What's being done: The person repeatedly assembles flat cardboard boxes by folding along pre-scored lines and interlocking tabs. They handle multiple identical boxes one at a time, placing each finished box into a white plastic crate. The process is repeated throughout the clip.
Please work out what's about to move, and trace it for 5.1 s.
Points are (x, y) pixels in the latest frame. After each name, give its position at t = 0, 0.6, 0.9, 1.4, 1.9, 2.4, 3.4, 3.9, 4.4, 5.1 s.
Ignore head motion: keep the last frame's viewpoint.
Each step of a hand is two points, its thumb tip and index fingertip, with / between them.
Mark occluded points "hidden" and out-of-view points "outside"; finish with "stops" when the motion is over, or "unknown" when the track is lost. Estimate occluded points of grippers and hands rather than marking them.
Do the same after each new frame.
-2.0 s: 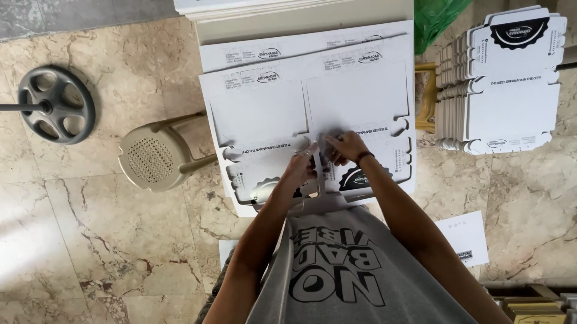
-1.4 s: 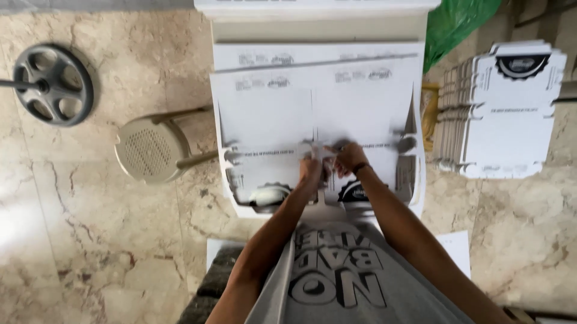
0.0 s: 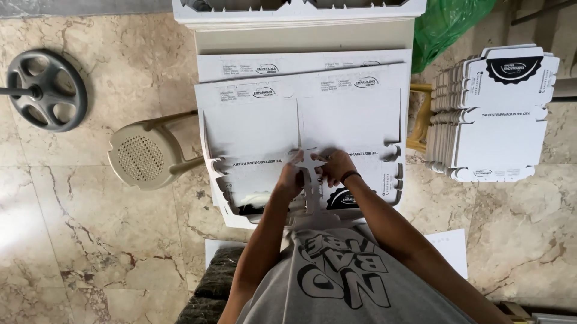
white die-cut cardboard sheet frame: (305, 148) (306, 149) (309, 149) (307, 142) (309, 147) (310, 141) (301, 166) (365, 176) (318, 164) (291, 148)
white printed box blank: (255, 157) (255, 157) (256, 161) (253, 158) (258, 160) (256, 155) (260, 174) (285, 188) (377, 211) (338, 167)
white printed box blank: (353, 147) (355, 149) (360, 150) (361, 143) (361, 143) (359, 138) (343, 168) (413, 178) (252, 134) (246, 144)
left hand: (305, 151)/(306, 167) (315, 187)/(314, 165) (311, 173)/(316, 164) (303, 152)/(307, 166) (302, 176)/(309, 179) (269, 231)/(267, 221) (335, 131)/(327, 99) (285, 119)/(310, 113) (276, 218)/(281, 211) (210, 210)/(197, 196)
right hand: (313, 170)/(323, 173) (313, 167)/(325, 173) (308, 164)/(325, 178) (317, 159)/(323, 178) (322, 162)/(329, 176) (330, 216)/(335, 207) (309, 224)/(304, 217) (377, 264)/(377, 256) (308, 164)/(337, 116) (377, 215)/(377, 210)

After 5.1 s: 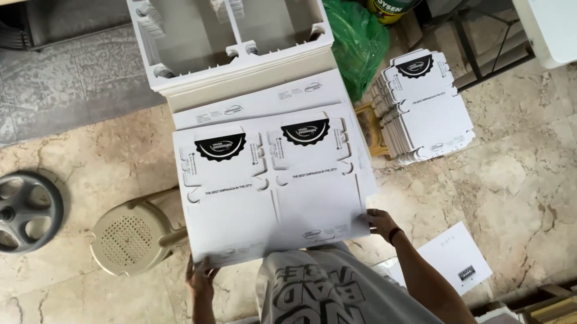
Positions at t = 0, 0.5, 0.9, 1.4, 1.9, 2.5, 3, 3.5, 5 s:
white die-cut cardboard sheet frame: (271, 183) (267, 158) (265, 159) (265, 160) (259, 162) (267, 167) (280, 160) stops
white printed box blank: (316, 178) (312, 149) (312, 151) (314, 149) (309, 149) (315, 153) (320, 150) stops
white printed box blank: (229, 193) (225, 178) (222, 182) (222, 181) (216, 182) (221, 185) (237, 177) stops
left hand: (208, 258)/(192, 250) (252, 216)/(221, 209) (362, 183)/(340, 149) (353, 186)/(347, 152) (350, 188)/(346, 155) (358, 188)/(350, 158) (361, 169)/(357, 159) (325, 233)/(333, 223) (301, 194)/(322, 177)
right hand: (366, 213)/(366, 210) (367, 195)/(367, 187) (366, 195)/(368, 189) (370, 193)/(372, 187) (363, 191)/(364, 192) (370, 191)/(374, 190) (372, 199)/(366, 206) (297, 242)/(307, 234) (301, 214)/(296, 218)

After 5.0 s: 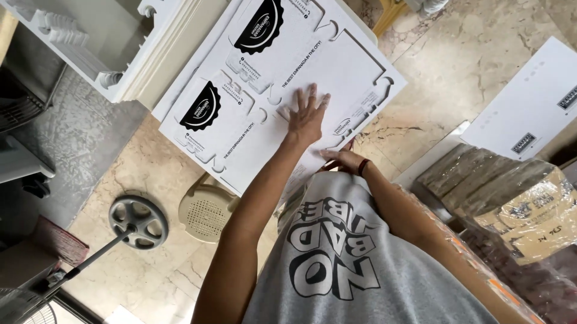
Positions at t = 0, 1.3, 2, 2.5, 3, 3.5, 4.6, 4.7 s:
white die-cut cardboard sheet frame: (273, 110) (267, 109) (271, 108) (269, 105) (253, 126) (265, 100) (267, 112) (267, 112)
white printed box blank: (307, 70) (307, 69) (312, 67) (312, 60) (329, 72) outside outside outside
left hand: (311, 128)/(326, 98) (330, 126)/(331, 86) (375, 118)/(363, 120) (350, 142)/(348, 135) (325, 158)/(323, 157) (388, 112)/(375, 102) unknown
right hand: (318, 150)/(320, 153) (319, 148)/(317, 149) (421, 80)/(402, 83) (357, 92)/(364, 101) (387, 80)/(391, 90) outside outside outside

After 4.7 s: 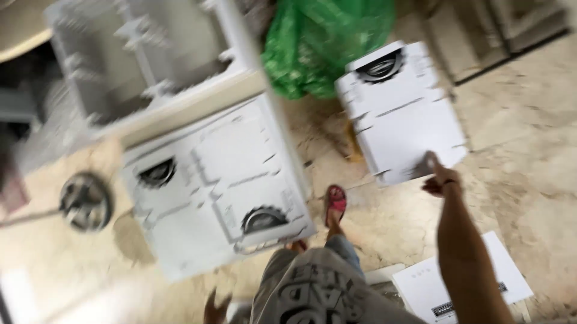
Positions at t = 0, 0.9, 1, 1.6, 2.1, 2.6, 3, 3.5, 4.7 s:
white die-cut cardboard sheet frame: (207, 196) (216, 193) (215, 186) (214, 191) (216, 190) (214, 190) (211, 192) (215, 188) (220, 194)
left hand: (230, 287)/(214, 281) (164, 276)/(161, 268) (158, 275)/(154, 266) (220, 240)/(194, 214) (220, 251)/(211, 219) (225, 250)/(217, 217) (224, 248)/(216, 217) (213, 250)/(208, 220) (194, 254)/(206, 245)
right hand: (428, 148)/(426, 178) (229, 250)/(230, 244) (239, 248)/(241, 242) (226, 255)/(233, 253) (224, 255)/(232, 260) (215, 251)/(224, 273) (210, 254)/(217, 271) (224, 252)/(240, 245) (182, 270)/(186, 280)

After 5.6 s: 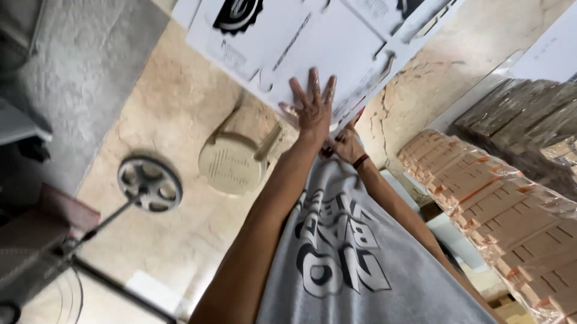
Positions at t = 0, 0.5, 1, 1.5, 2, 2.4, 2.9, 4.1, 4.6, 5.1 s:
white die-cut cardboard sheet frame: (338, 14) (340, 3) outside outside outside outside outside outside outside outside
white printed box blank: (296, 50) (299, 46) (291, 48) (291, 45) (284, 51) (288, 50) (297, 48) stops
left hand: (309, 111)/(332, 73) (310, 104)/(336, 76) (314, 110)/(326, 77) (288, 100)/(252, 93) (280, 100)/(252, 97) (277, 102)/(251, 90) (275, 107)/(243, 78) (257, 95)/(248, 85) (267, 101)/(253, 86) (238, 97)/(216, 68)
right hand: (320, 133)/(331, 145) (319, 127)/(324, 128) (315, 132)/(325, 130) outside outside outside outside outside outside outside

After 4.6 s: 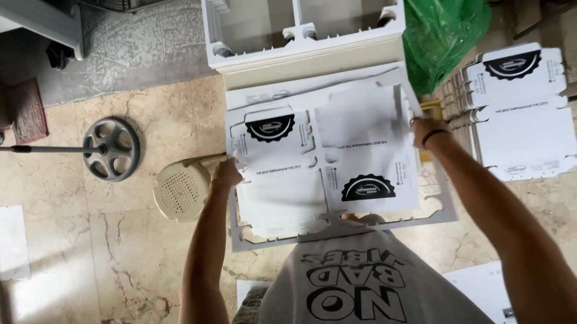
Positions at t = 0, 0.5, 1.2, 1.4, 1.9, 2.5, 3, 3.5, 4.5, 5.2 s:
white die-cut cardboard sheet frame: (320, 156) (323, 137) (321, 91) (299, 1) outside outside outside outside stops
left hand: (235, 178)/(236, 162) (212, 169)/(216, 143) (201, 127)/(210, 98) (179, 54)/(184, 23) outside outside outside (286, 123)/(283, 90) (205, 172)/(203, 147) (220, 169)/(221, 157)
right hand: (415, 139)/(414, 126) (444, 124)/(441, 104) (469, 74)/(449, 43) outside outside outside outside (367, 190)/(367, 197) (343, 213)/(344, 213) (352, 194)/(353, 191)

